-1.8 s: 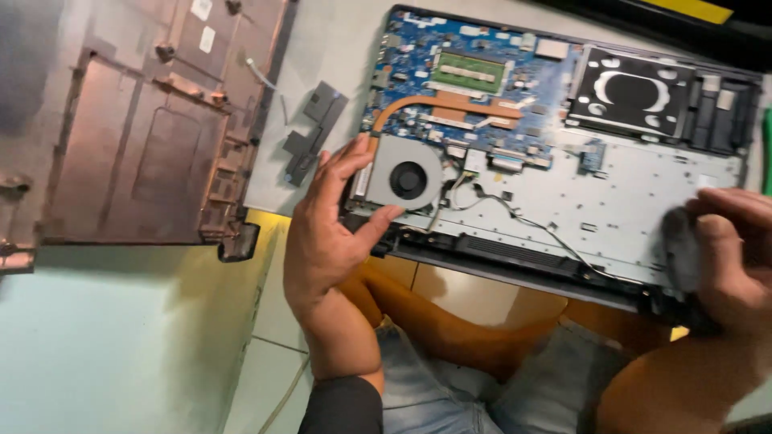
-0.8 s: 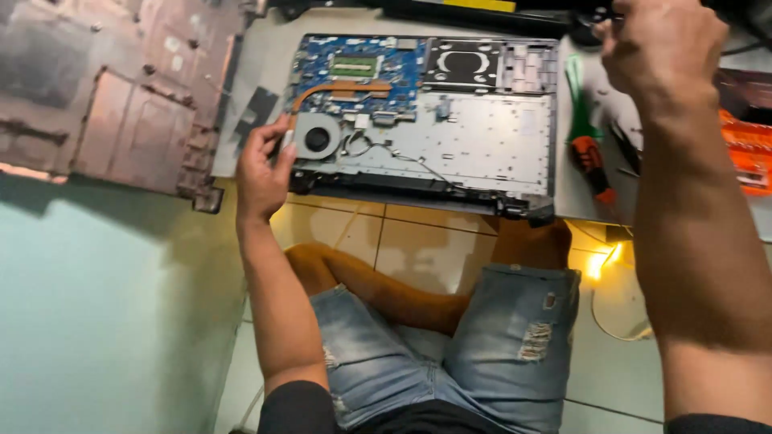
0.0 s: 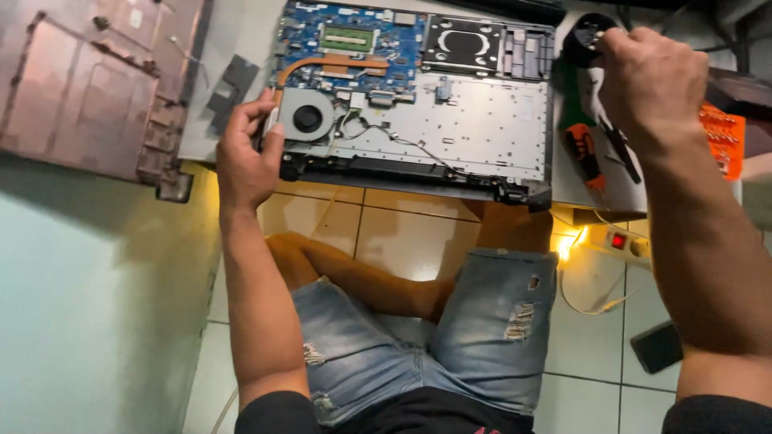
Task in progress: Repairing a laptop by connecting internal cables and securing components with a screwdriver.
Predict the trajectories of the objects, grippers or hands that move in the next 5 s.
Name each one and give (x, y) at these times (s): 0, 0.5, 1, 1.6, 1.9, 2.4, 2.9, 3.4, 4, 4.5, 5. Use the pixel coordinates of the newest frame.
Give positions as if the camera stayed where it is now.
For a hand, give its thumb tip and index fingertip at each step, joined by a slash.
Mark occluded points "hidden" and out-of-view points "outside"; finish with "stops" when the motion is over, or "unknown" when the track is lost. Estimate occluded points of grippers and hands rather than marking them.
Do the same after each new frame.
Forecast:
black round screw cup: (589, 39) (528, 130) (518, 134) (518, 134) (518, 134) (518, 134) (513, 134) (518, 138) (530, 133) stops
orange and black screwdriver: (585, 157) (585, 157) (585, 157) (600, 155) (645, 157) (663, 127) (585, 116) (610, 113) (615, 105) (605, 107) (612, 107)
short metal screwdriver bit: hidden hidden (607, 207) (607, 213) (607, 216) (567, 132) (550, 127) (534, 122) (538, 126) (529, 129) (535, 126)
left hand: (277, 129)/(275, 107) (275, 129)/(272, 110) (275, 126)/(271, 106) (534, 172)/(498, 108) (523, 162)/(505, 100) (532, 160)/(506, 98) (519, 161)/(510, 93) (522, 163)/(508, 97) (537, 139)/(535, 119) (534, 136)/(534, 116) (527, 145)/(515, 103)
right hand: (608, 50)/(610, 57) (571, 147)/(551, 151) (648, 137)/(651, 126) (589, 186)/(607, 154) (624, 183)/(632, 150) (606, 145)/(644, 127) (546, 132)/(570, 115) (567, 135)/(600, 113) (592, 120)/(616, 99) (589, 120)/(606, 99) (589, 129)/(617, 111)

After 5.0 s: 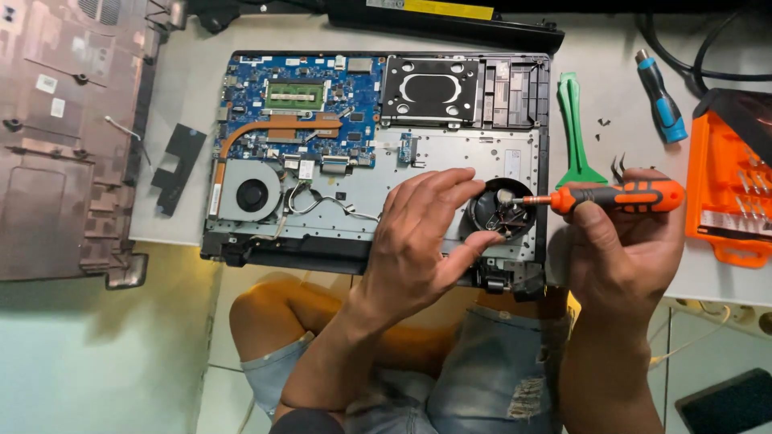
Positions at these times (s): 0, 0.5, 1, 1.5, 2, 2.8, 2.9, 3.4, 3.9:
orange and black screwdriver: (609, 198) (618, 196) (607, 200) (613, 195) (605, 200) (615, 205) (615, 205) (612, 209) (609, 219)
left hand: (498, 238)/(480, 187) (455, 207)/(461, 170) (492, 205)/(494, 173) (489, 194)/(484, 184) (496, 201)/(486, 179) (500, 199)/(483, 194) (498, 199)/(478, 192) (492, 207)/(479, 175) (520, 202)/(512, 180)
right hand: (588, 206)/(628, 179) (593, 210)/(647, 186) (566, 213)/(632, 198) (574, 206)/(637, 190) (569, 209)/(634, 192) (577, 214)/(644, 200) (579, 213)/(644, 200) (579, 214)/(641, 208) (580, 228)/(631, 220)

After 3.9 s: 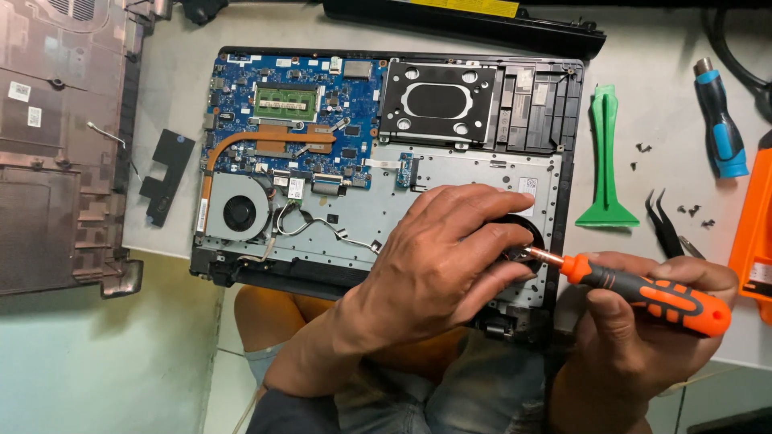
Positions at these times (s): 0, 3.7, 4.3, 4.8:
orange and black screwdriver: (639, 292) (623, 260) (521, 415) (253, 241)
short metal screwdriver bit: (522, 250) (610, 254) (430, 395) (234, 283)
right hand: (603, 292)/(667, 282) (639, 319)/(619, 295) (500, 432)/(562, 377) (279, 245)/(239, 226)

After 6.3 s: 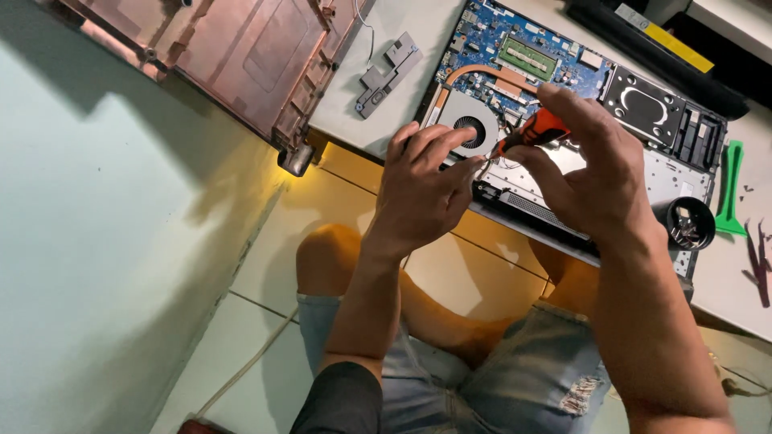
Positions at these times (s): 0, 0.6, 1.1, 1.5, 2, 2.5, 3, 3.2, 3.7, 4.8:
orange and black screwdriver: (533, 131) (556, 131) (618, 189) (636, 287) (498, 339) (520, 380) (544, 425) outside outside (657, 240)
short metal screwdriver bit: (489, 160) (490, 149) (510, 196) (541, 278) (492, 328) (512, 364) (531, 400) (539, 415) (618, 430) (733, 264)
left hand: (467, 172)/(481, 165) (473, 168)/(478, 154) (504, 193)/(506, 185) (527, 281)/(537, 269) (539, 373)/(545, 365) outside/(536, 429) outside outside outside (679, 284)/(689, 267)
right hand: (512, 152)/(558, 93) (539, 147)/(581, 99) (592, 208)/(675, 163) (614, 294)/(691, 271) (504, 366)/(506, 348) (530, 379)/(526, 375) (546, 401)/(541, 405) (551, 410)/(545, 410) (638, 431)/(622, 428) (733, 273)/(744, 268)

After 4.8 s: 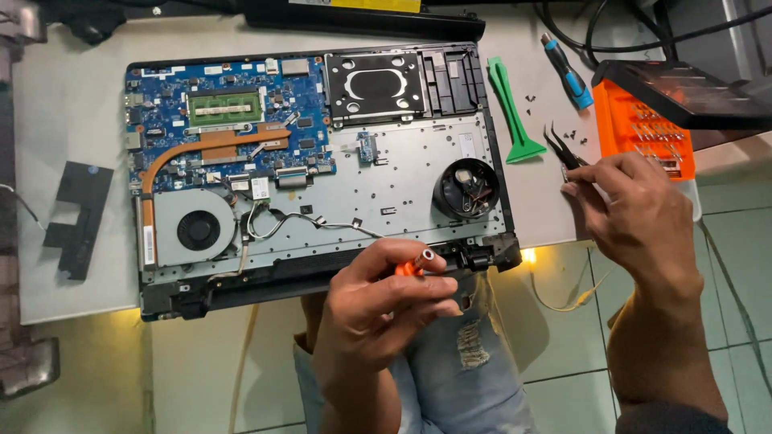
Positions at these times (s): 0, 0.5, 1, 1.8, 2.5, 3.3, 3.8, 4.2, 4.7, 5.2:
orange and black screwdriver: (410, 269) (410, 264) (418, 263) (433, 274) (448, 275) (476, 272) (475, 268) (497, 250) (609, 269) (589, 301)
thin metal screwdriver bit: hidden (567, 193) (522, 214) (489, 248) (495, 238) (502, 237) (507, 236) (501, 206) (486, 279) (459, 288)
left hand: (451, 308)/(448, 286) (450, 301)/(449, 281) (455, 301)/(456, 281) (467, 316)/(471, 295) (471, 310)/(473, 295) (484, 315)/(489, 289) (491, 335)/(498, 313) (466, 333)/(464, 314) (441, 323)/(436, 304) (441, 309)/(442, 290)
right hand: (568, 189)/(575, 179) (596, 195)/(598, 189) (565, 203)/(568, 196) (498, 248)/(504, 238) (502, 240)/(496, 240) (524, 259)/(495, 242) (522, 280)/(514, 253) (512, 265)/(513, 229) (620, 258)/(618, 273) (622, 335)/(624, 280)

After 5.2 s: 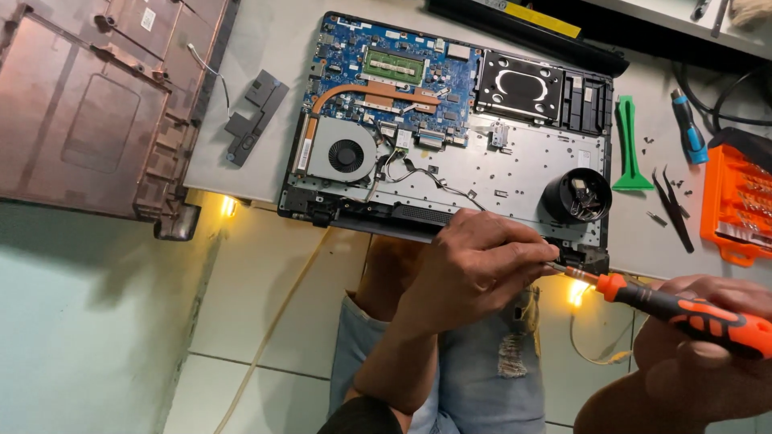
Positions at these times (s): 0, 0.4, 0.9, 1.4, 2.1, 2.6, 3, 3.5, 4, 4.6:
orange and black screwdriver: (678, 311) (677, 310) (675, 293) (674, 281) (676, 286) (672, 279) (575, 179) (405, 131) (403, 131) (395, 137)
thin metal screwdriver bit: (556, 266) (554, 265) (553, 257) (555, 253) (554, 254) (553, 247) (463, 201) (359, 173) stops
left hand: (549, 270)/(556, 253) (547, 268)/(552, 249) (545, 259)/(552, 243) (547, 256)/(549, 242) (539, 256)/(548, 241) (542, 251)/(547, 231) (444, 223)/(421, 176) (345, 185)/(355, 166) (349, 188)/(359, 170) (350, 191)/(360, 172)
right hand: (711, 343)/(717, 302) (708, 330)/(717, 299) (688, 318)/(699, 282) (692, 296)/(707, 275) (701, 303)/(713, 281) (671, 289)/(709, 254) (554, 190)/(589, 157) (394, 146)/(419, 92) (393, 148)/(413, 97) (390, 157)/(392, 92)

